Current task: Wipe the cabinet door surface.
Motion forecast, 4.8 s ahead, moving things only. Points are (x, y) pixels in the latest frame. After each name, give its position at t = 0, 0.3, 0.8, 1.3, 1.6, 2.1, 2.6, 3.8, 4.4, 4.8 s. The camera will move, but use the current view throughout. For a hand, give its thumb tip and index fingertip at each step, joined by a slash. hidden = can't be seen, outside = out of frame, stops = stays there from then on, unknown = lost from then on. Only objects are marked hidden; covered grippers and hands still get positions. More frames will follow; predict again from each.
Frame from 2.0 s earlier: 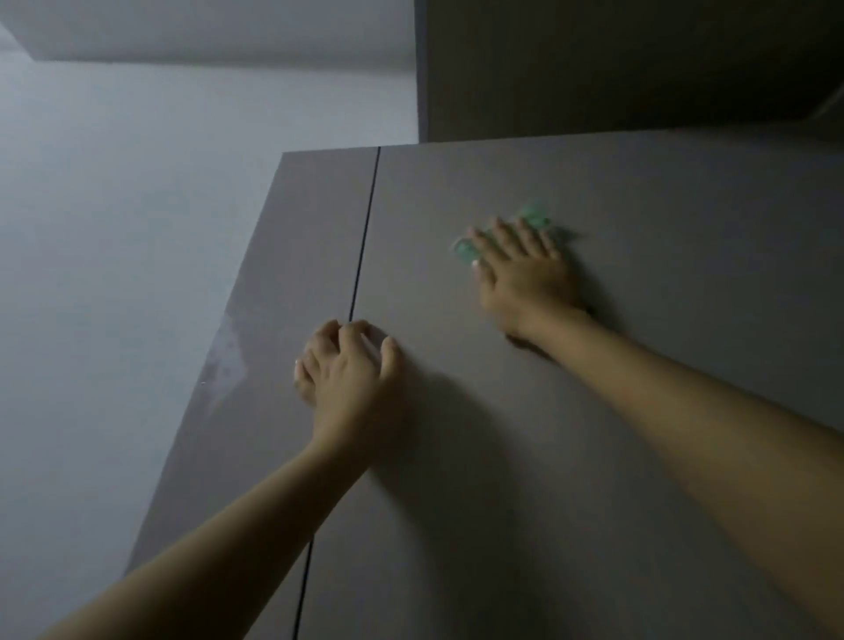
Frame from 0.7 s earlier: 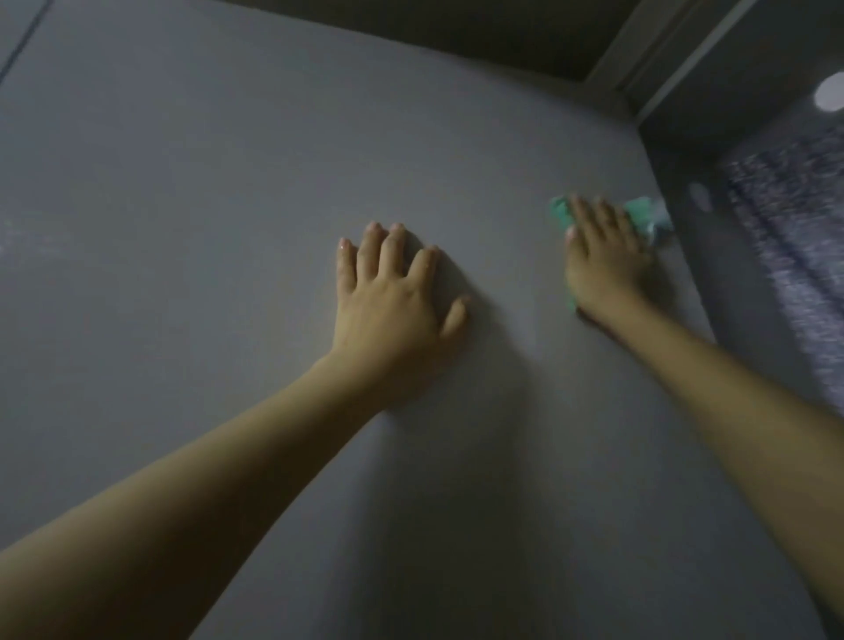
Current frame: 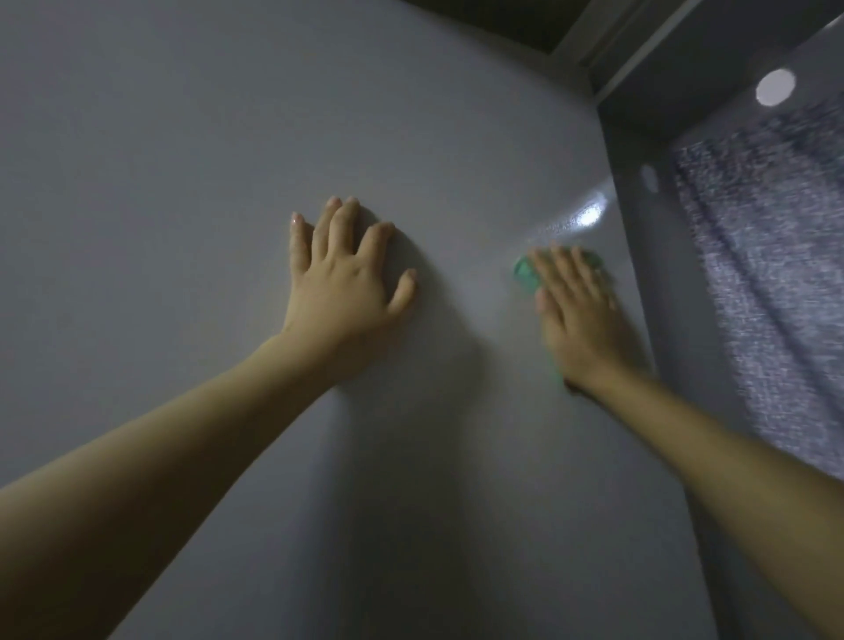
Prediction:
green and pink cleaning cloth: (557, 280) (500, 357) (443, 387) (398, 330) (266, 435) (182, 324) (102, 210) outside outside outside
left hand: (411, 269)/(386, 218) (413, 348)/(387, 296) (319, 431)/(298, 363) (203, 454)/(186, 377) (102, 483)/(92, 397) outside outside outside outside outside
right hand: (538, 288)/(536, 251) (479, 381)/(471, 330) (421, 421)/(402, 365) (375, 359)/(366, 302) (251, 474)/(220, 413) (155, 358)/(142, 297) (52, 238)/(81, 177) outside outside outside

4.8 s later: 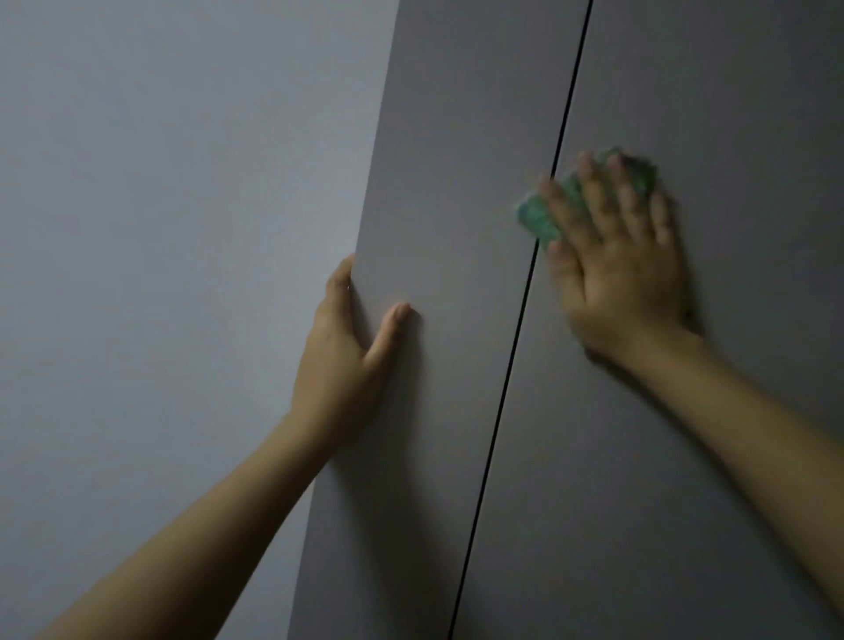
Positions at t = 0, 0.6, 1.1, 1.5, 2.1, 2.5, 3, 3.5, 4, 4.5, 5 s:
green and pink cleaning cloth: (584, 205) (613, 276) (750, 310) outside outside outside outside outside outside outside outside
left hand: (407, 302)/(362, 250) (490, 346)/(448, 266) (676, 376)/(647, 298) (822, 394)/(788, 317) outside outside outside outside outside outside outside/(826, 455)
right hand: (551, 236)/(550, 174) (570, 311)/(579, 249) (716, 343)/(712, 283) outside outside outside outside outside outside outside outside

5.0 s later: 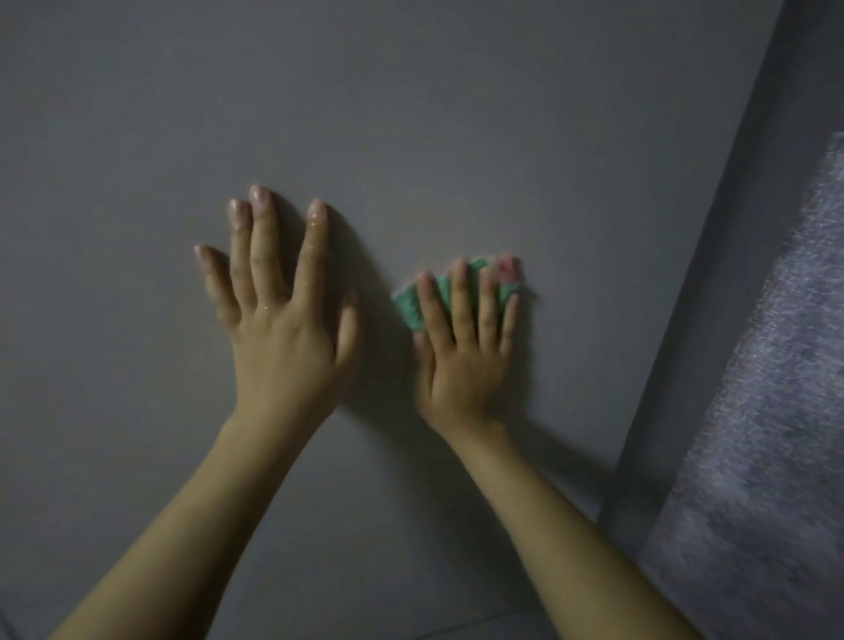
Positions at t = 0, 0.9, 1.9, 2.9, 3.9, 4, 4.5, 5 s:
green and pink cleaning cloth: (458, 294) (414, 315) (547, 339) (312, 284) outside outside outside outside
left hand: (344, 284)/(307, 197) (346, 293)/(301, 204) (365, 307)/(306, 219) outside outside outside outside outside
right hand: (418, 321)/(430, 268) (378, 354)/(370, 304) (518, 349)/(533, 302) (264, 300)/(307, 249) outside outside outside outside

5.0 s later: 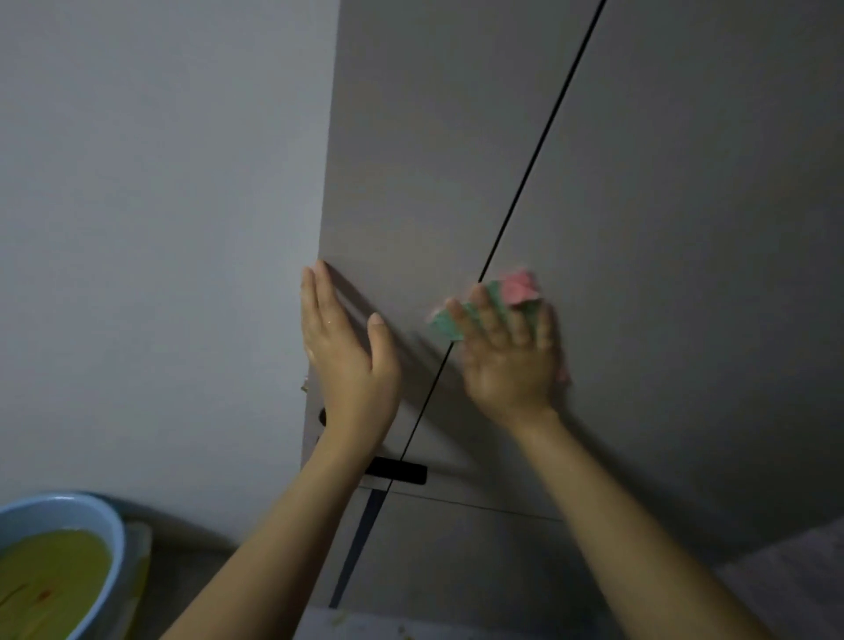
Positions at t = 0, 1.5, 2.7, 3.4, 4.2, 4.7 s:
green and pink cleaning cloth: (488, 310) outside outside (783, 370) (542, 338) (356, 339)
left hand: (371, 317)/(314, 266) (826, 405)/(807, 348) (805, 410)/(799, 354) (648, 399)/(623, 353) (426, 401)/(379, 356) (349, 425)/(304, 401)
right hand: (461, 334)/(453, 293) outside outside (744, 380)/(769, 342) (498, 357)/(518, 316) (359, 363)/(319, 334)

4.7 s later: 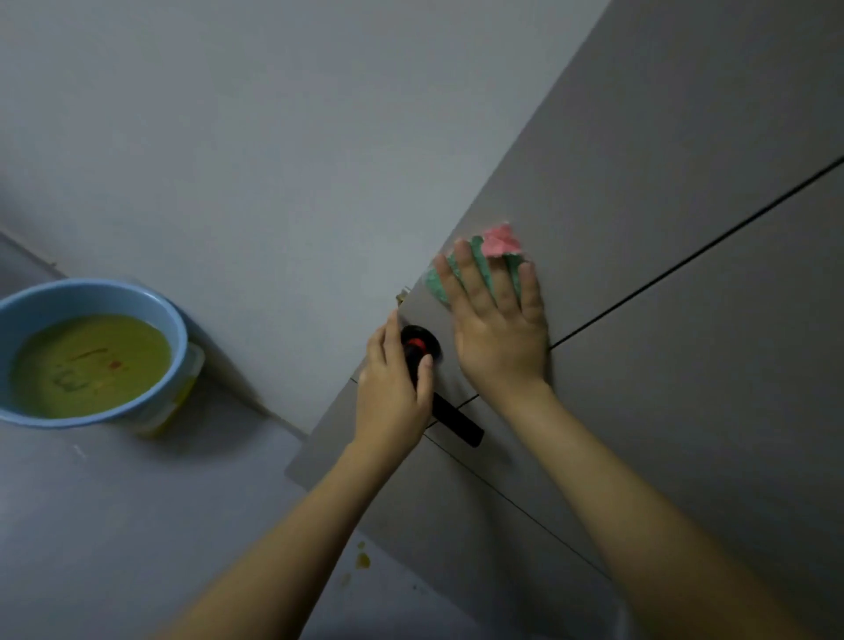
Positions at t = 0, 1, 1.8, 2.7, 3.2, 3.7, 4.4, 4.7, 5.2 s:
green and pink cleaning cloth: (477, 268) (524, 378) (536, 393) (610, 444) (695, 512) outside (794, 625) outside outside
left hand: (426, 352)/(391, 308) (452, 386)/(436, 356) (499, 412)/(485, 387) (502, 410)/(483, 382) (525, 432)/(507, 395) (707, 543)/(728, 502) (749, 565)/(792, 530) (749, 567)/(791, 538) (699, 586)/(735, 566)
right hand: (464, 295)/(447, 245) (528, 404)/(500, 369) (518, 416)/(520, 376) (593, 456)/(597, 425) (667, 513)/(692, 490) (823, 581)/outside (761, 611)/(810, 613) outside outside

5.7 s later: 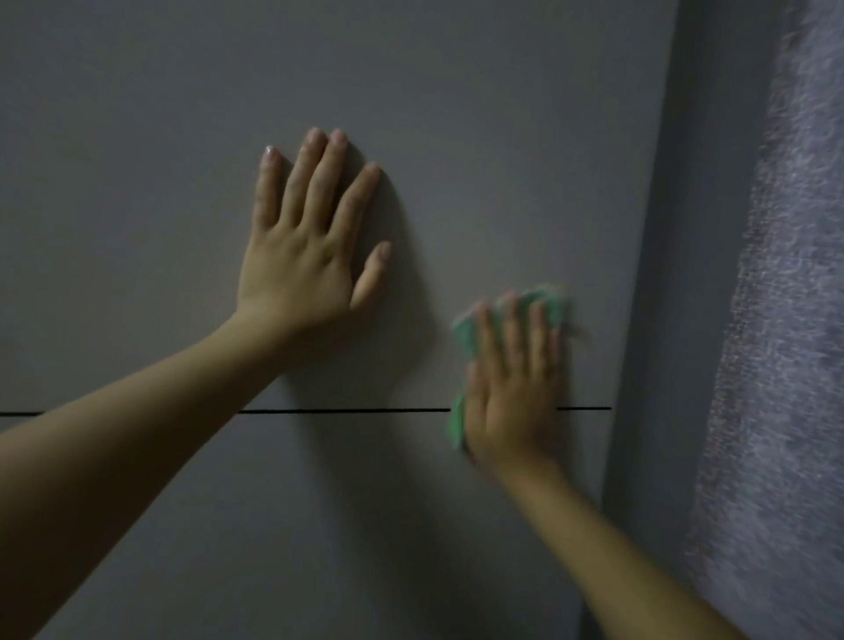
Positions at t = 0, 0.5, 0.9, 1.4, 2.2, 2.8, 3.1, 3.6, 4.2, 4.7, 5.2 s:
green and pink cleaning cloth: (509, 327) (311, 287) (192, 160) outside outside outside outside outside outside outside outside
left hand: (385, 236)/(359, 158) (166, 304)/(147, 224) outside outside outside outside outside outside outside outside outside
right hand: (479, 350)/(492, 300) (284, 327)/(277, 265) (155, 208)/(163, 134) outside outside outside outside outside outside outside outside

